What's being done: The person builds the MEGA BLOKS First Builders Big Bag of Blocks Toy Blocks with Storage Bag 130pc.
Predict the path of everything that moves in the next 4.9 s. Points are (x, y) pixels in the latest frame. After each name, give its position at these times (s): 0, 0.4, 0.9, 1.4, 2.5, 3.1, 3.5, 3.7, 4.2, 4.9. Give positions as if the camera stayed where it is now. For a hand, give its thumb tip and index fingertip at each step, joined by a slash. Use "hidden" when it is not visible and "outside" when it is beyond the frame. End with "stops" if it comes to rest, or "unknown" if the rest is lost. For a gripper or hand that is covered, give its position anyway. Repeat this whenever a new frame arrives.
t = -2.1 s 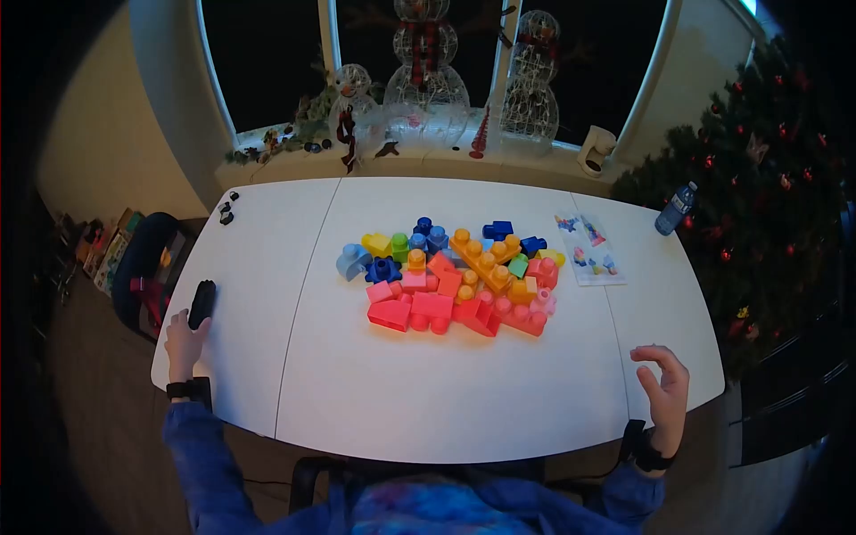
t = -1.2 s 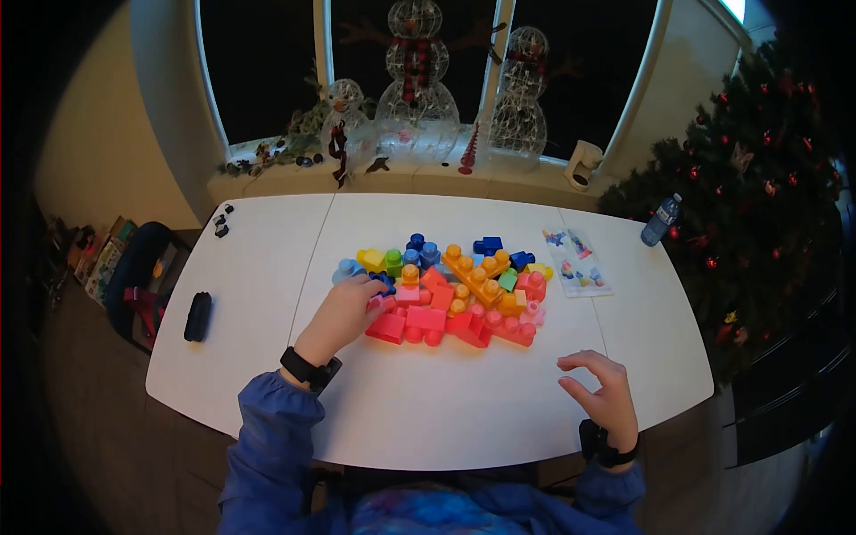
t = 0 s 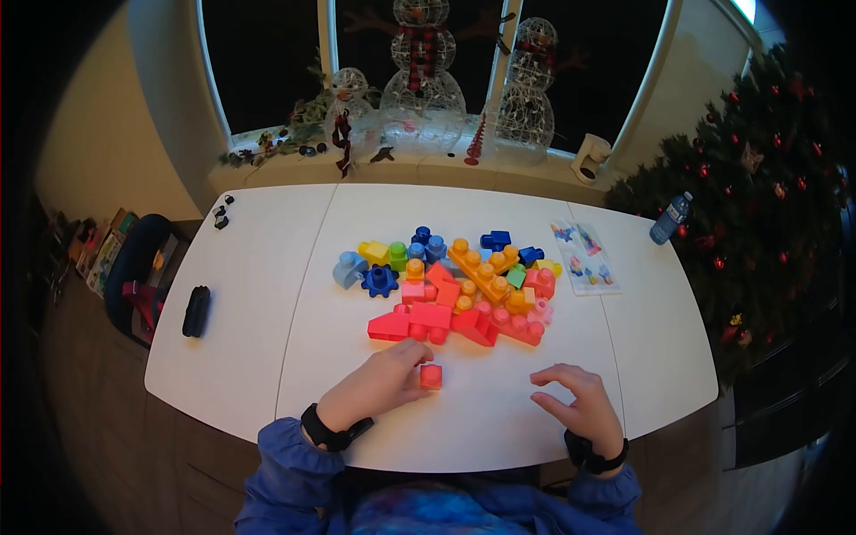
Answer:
pink one-stud block: (416, 292) (416, 292) (416, 289) (472, 358) (454, 376) stops
pink one-stud block: (448, 294) (448, 294) (448, 294) (448, 294) (448, 294) (449, 284) (474, 332) (483, 339) (477, 378) (477, 377)
left hand: (425, 388)/(428, 359) (412, 294)/(412, 276) (402, 298)/(406, 275) (459, 379)/(462, 346) (440, 329)/(435, 301) (450, 298)/(449, 266) (460, 351)/(463, 314) (460, 370)/(458, 326) (447, 389)/(445, 368) (433, 278)/(449, 264)
right hand: (533, 398)/(538, 382) (532, 400)/(535, 384) (531, 402)/(534, 385) (476, 376)/(479, 339) (466, 381)/(470, 351) (475, 372)/(481, 341) (480, 350)/(492, 313) (495, 354)/(499, 325) (477, 388)/(476, 368) (479, 388)/(480, 361)

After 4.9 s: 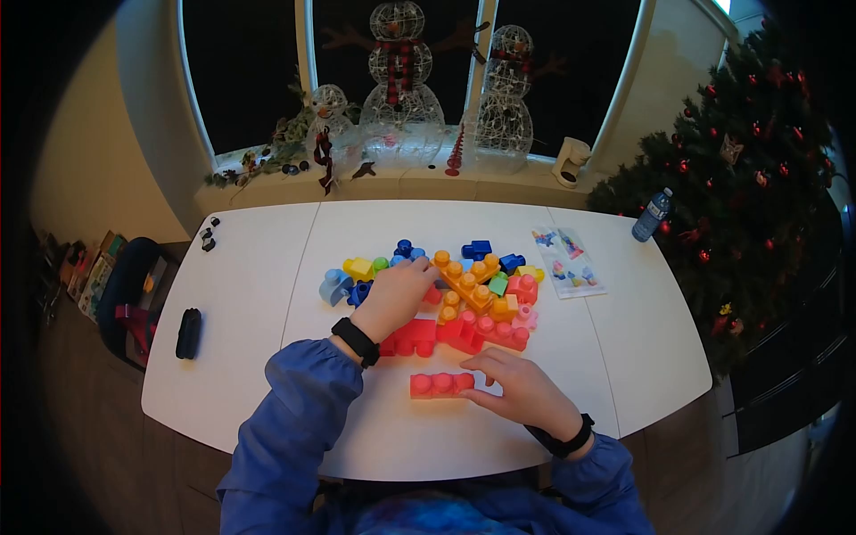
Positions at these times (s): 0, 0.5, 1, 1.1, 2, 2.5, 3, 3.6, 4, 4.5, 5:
pink one-stud block: (431, 294) (437, 299) (468, 358) (490, 351) (486, 380) stops
red sloped block: (385, 346) (385, 346) (385, 346) (385, 346) (385, 346) (375, 337) (376, 374) (373, 373) (382, 413) (404, 409) (408, 403)
left hand: (417, 290)/(431, 276) (427, 313)/(434, 290) (456, 381)/(456, 348) (440, 385)/(439, 353) (409, 365)/(395, 335) (374, 354)/(364, 332) (372, 390)/(372, 363) (375, 383)/(380, 363) (376, 428)/(386, 402) (402, 425)/(391, 402) (402, 372)/(394, 338)
right hand: (466, 395)/(465, 368) (478, 375)/(480, 340) (484, 369)/(482, 342) (500, 363)/(499, 339) (485, 389)/(485, 365) (493, 385)/(497, 363) (491, 387)/(495, 365) stops

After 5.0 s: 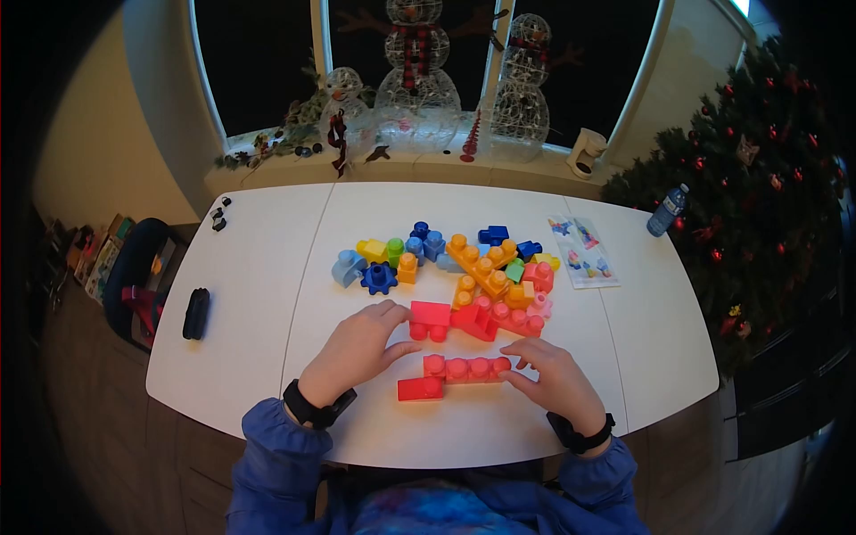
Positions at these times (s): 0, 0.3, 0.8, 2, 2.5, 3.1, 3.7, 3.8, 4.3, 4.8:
red two-stud block: (429, 318) (431, 319) (458, 334) (465, 390) stops
red sloped block: (473, 321) (473, 321) hidden (474, 321) (474, 305) (482, 357) (501, 359) (518, 370) (504, 390) (506, 388)
left hand: (416, 356)/(409, 321) (424, 338)/(426, 301) (466, 365)/(456, 320) (436, 405)/(440, 353) (436, 368)/(440, 321) (450, 374)/(468, 343) (468, 391)/(474, 345) (460, 398)/(463, 345) (442, 406)/(443, 356) (441, 405)/(444, 354)
right hand: (503, 377)/(505, 355) (505, 376)/(509, 353) (478, 365)/(475, 330) (489, 343)/(493, 312) (481, 314)/(477, 279) (481, 347)/(475, 315) (501, 379)/(502, 354) (522, 382)/(522, 358) (501, 405)/(500, 385) (503, 403)/(497, 356)

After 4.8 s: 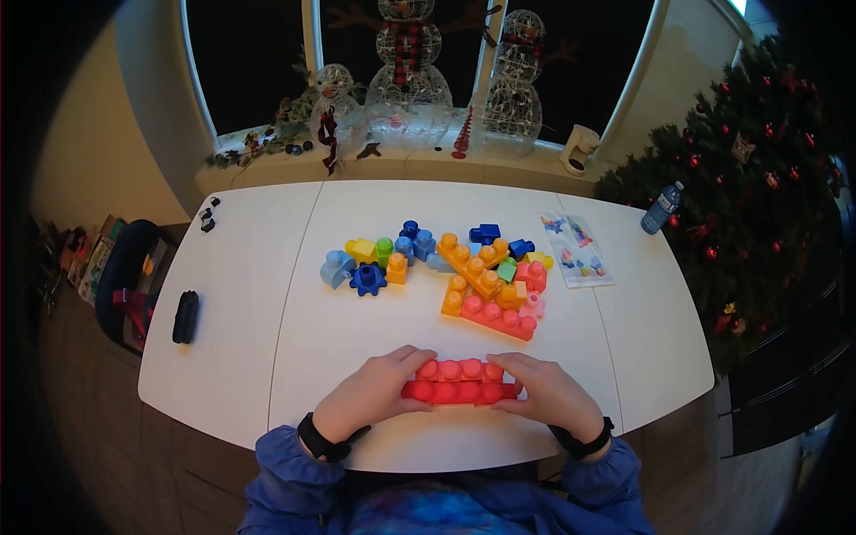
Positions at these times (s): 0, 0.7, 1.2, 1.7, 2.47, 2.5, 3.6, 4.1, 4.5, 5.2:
long orange four-stud block: (468, 265) (468, 265) (468, 263) (468, 296) (462, 363) stops
long pink four-stud block: (496, 318) (496, 318) (496, 318) (496, 318) (496, 318) (496, 318) (498, 319) (487, 344) (465, 389) (461, 390)
left hand: (433, 410)/(434, 358) (433, 396)/(424, 343) (418, 381)/(413, 350) (415, 364)/(408, 318) (425, 374)/(427, 353) (425, 374)/(427, 353) (424, 382)/(432, 355) (421, 380)/(422, 339) (417, 402)/(422, 377) (419, 405)/(424, 390)
right hand: (496, 407)/(489, 359) (508, 361)/(512, 319) (488, 286)/(496, 271) (507, 318)/(506, 295) (501, 373)/(491, 351) (500, 373)/(491, 351) (525, 331)/(529, 315) (526, 354)/(528, 334) (502, 391)/(501, 376) (495, 398)/(501, 388)

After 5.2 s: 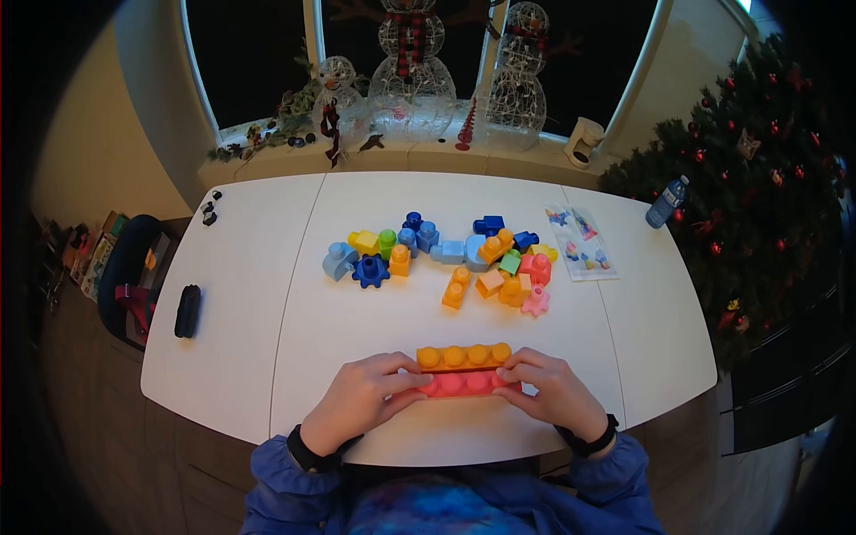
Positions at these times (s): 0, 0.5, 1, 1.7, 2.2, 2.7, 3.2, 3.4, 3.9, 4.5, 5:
orange one-stud block: (400, 261) (400, 261) (400, 261) (400, 261) (400, 261) (399, 279) (426, 353) stops
left hand: (422, 399)/(427, 383) (431, 397)/(431, 343) (433, 397)/(432, 347) (433, 399)/(432, 347) (412, 302)/(409, 270) (398, 280)/(402, 263) (424, 369)/(433, 338) (424, 368)/(435, 336) (433, 393)/(438, 336) (424, 393)/(432, 345) (425, 393)/(431, 346)
right hand: (499, 392)/(504, 382) (497, 392)/(501, 348) (501, 392)/(501, 350) (500, 391)/(501, 352) (501, 392)/(500, 353) (500, 392)/(500, 351) (500, 393)/(500, 353) (499, 393)/(500, 352) (499, 393)/(499, 352) (464, 301)/(470, 274) (454, 310)/(455, 272)

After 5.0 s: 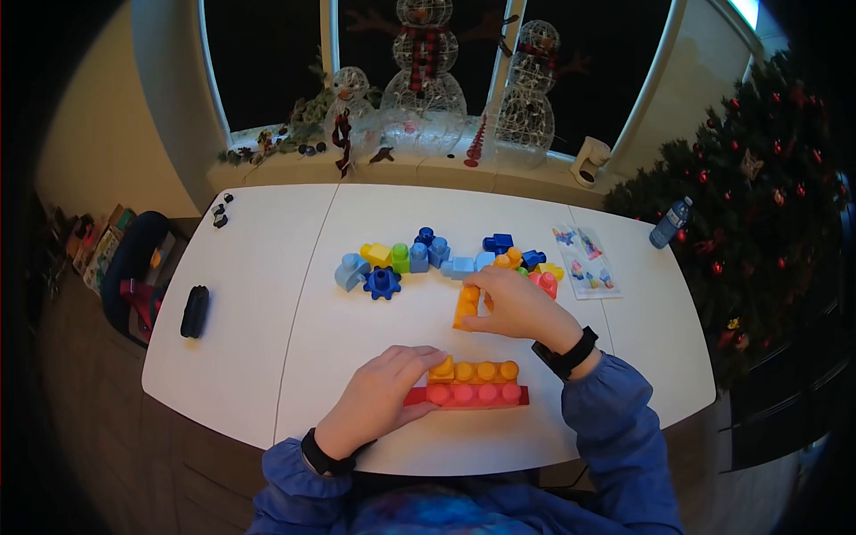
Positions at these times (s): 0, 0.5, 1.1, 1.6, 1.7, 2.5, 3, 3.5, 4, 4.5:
orange two-stud block: (468, 306) (466, 381) stops
orange two-stud block: (507, 259) (507, 259) (507, 259) (507, 263) (507, 263) (501, 366) (492, 381) stops
orange one-stud block: (525, 308) (525, 308) (525, 308) (525, 308) (525, 308) (525, 308) (525, 308) (525, 308) (527, 321) (529, 334)
right hand: (464, 324)/(467, 288) (467, 405)/(462, 361) (466, 408)/(463, 361) (500, 290)/(516, 255) (501, 282)/(518, 248) (510, 393)/(495, 336) (496, 405)/(479, 354) (496, 370)/(484, 332) (507, 303)/(493, 294) (529, 353)/(522, 309)

